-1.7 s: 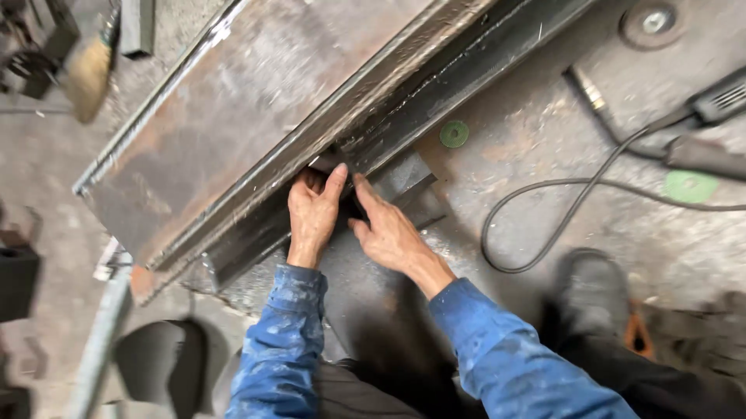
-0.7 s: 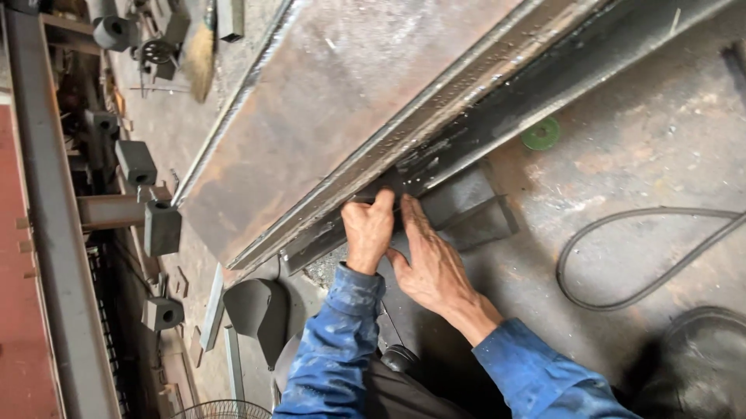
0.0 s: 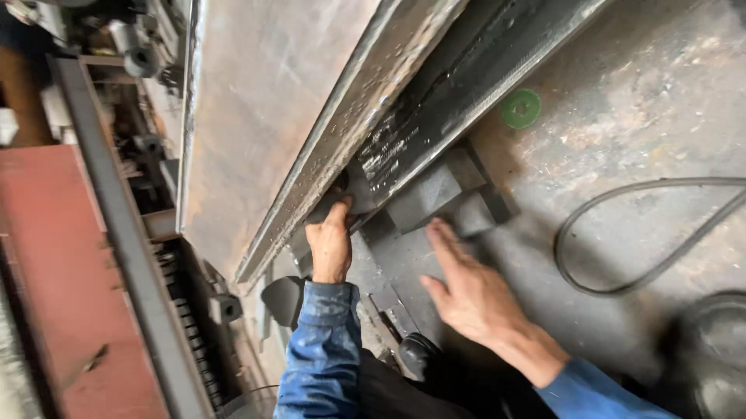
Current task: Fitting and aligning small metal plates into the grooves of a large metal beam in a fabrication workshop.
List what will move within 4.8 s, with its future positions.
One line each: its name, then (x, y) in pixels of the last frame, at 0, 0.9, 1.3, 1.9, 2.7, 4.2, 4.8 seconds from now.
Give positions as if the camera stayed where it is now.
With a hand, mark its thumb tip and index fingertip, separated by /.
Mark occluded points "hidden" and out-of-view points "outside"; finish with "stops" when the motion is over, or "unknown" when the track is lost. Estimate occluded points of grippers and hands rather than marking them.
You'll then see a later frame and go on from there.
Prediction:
small steel lug plate with a round hole: (340, 196) (335, 207) (327, 226) (336, 227) (345, 223) (347, 213) (343, 212)
left hand: (345, 201)/(343, 193) (337, 214)/(330, 209) (334, 249)/(340, 235) (339, 240)/(331, 234) (359, 213)/(350, 196) (355, 208)/(353, 197) (356, 207)/(354, 198)
right hand: (423, 283)/(434, 228) (536, 224)/(544, 180) (559, 218)/(566, 172) (559, 237)/(559, 179) (532, 264)/(531, 203) (477, 277)/(483, 217) (474, 282)/(479, 220)

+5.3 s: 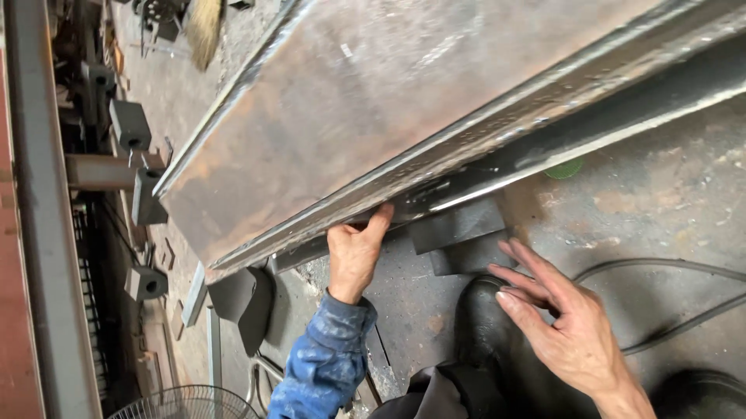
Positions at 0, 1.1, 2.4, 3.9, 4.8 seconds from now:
small steel lug plate with a round hole: (380, 211) (381, 202) (374, 210) (361, 202) (359, 204)
left hand: (385, 205)/(383, 200) (384, 195)/(386, 195) (383, 209)/(388, 199) (387, 188)/(393, 194) (381, 193)/(381, 206)
right hand: (507, 299)/(518, 237) (498, 301)/(507, 239) (493, 303)/(504, 243) (478, 304)/(487, 241) (474, 304)/(484, 240)

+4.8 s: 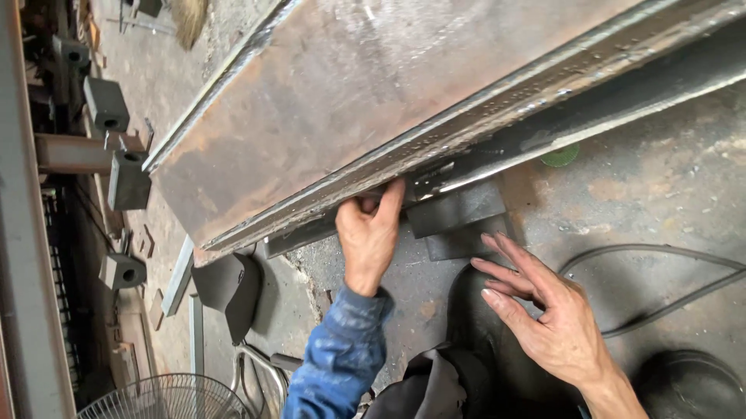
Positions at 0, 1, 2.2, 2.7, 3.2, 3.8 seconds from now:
small steel lug plate with a round hole: (384, 191) (393, 212) (415, 260) (411, 303) (400, 329) (387, 361)
left hand: (394, 183)/(393, 196) (377, 234)/(367, 211) (392, 296)/(409, 277) (425, 334)/(401, 287) (422, 201)/(389, 179) (317, 310)/(310, 285)
right hand: (490, 297)/(502, 232) (522, 303)/(525, 243) (526, 290)/(527, 236) (700, 374)/(681, 314) outside outside

